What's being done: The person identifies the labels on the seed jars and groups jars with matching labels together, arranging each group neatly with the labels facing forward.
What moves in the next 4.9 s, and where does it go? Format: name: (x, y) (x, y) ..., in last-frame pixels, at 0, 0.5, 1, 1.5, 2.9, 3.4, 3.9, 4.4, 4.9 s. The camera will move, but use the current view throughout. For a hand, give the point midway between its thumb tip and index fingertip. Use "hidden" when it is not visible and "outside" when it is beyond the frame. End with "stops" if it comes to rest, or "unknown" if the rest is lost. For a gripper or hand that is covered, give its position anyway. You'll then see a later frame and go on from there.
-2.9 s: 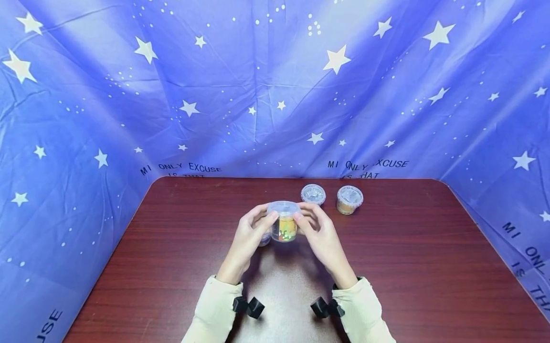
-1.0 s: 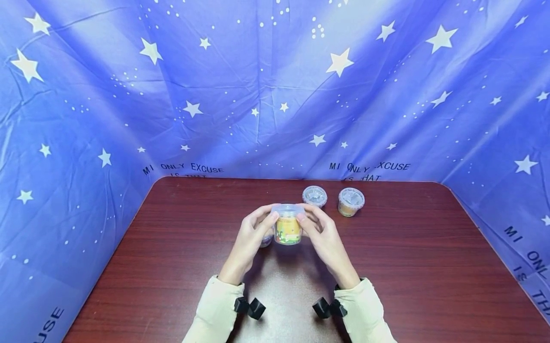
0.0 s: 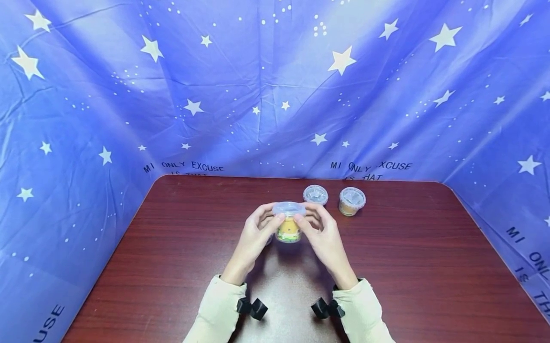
clear seed jar with yellow label: (289, 222) (288, 223) (289, 221) (287, 221) (286, 222) (286, 222) (284, 220) (278, 212) (274, 203)
left hand: (286, 211) (285, 211) (285, 211) (284, 211) (283, 210) (283, 211) (281, 209) (274, 201) (269, 195)
right hand: (301, 211) (302, 211) (302, 211) (302, 211) (302, 210) (301, 211) (298, 210) (292, 201) (285, 194)

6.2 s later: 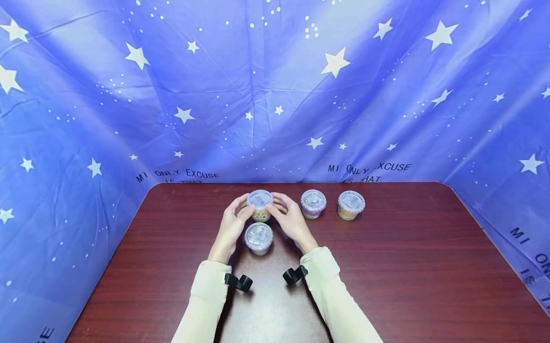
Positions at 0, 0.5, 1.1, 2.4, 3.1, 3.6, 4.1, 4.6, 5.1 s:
left hand: (255, 200) (253, 203) (253, 205) (286, 203) (307, 205) (308, 203) (308, 204) stops
right hand: (271, 200) (269, 203) (269, 205) (307, 204) (328, 206) stops

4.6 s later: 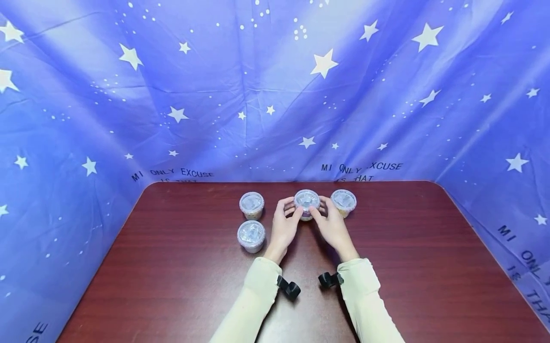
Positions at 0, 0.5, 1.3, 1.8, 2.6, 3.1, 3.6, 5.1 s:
clear seed jar with purple label: (306, 205) (306, 208) (295, 211) (288, 221) (283, 227) stops
left hand: (301, 203) (301, 205) (288, 206) (280, 213) (276, 218) (276, 218) (280, 218) (277, 215)
right hand: (318, 203) (318, 204) (312, 206) (305, 214) (299, 218) stops

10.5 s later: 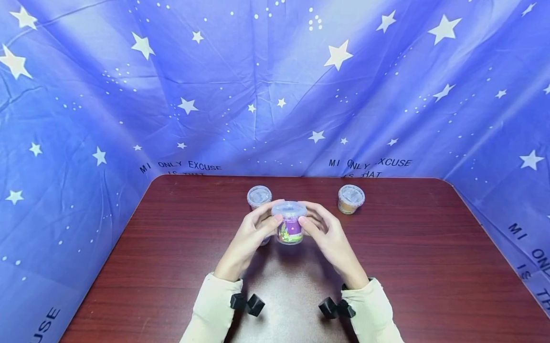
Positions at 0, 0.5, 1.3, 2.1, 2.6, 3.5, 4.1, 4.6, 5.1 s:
left hand: (286, 210) (285, 209) (285, 209) (289, 212) (285, 211) (286, 208) (290, 211) (294, 214) (296, 218)
right hand: (303, 212) (305, 211) (305, 211) (302, 213) (306, 209) (305, 211) (308, 212) (310, 215) (311, 220)

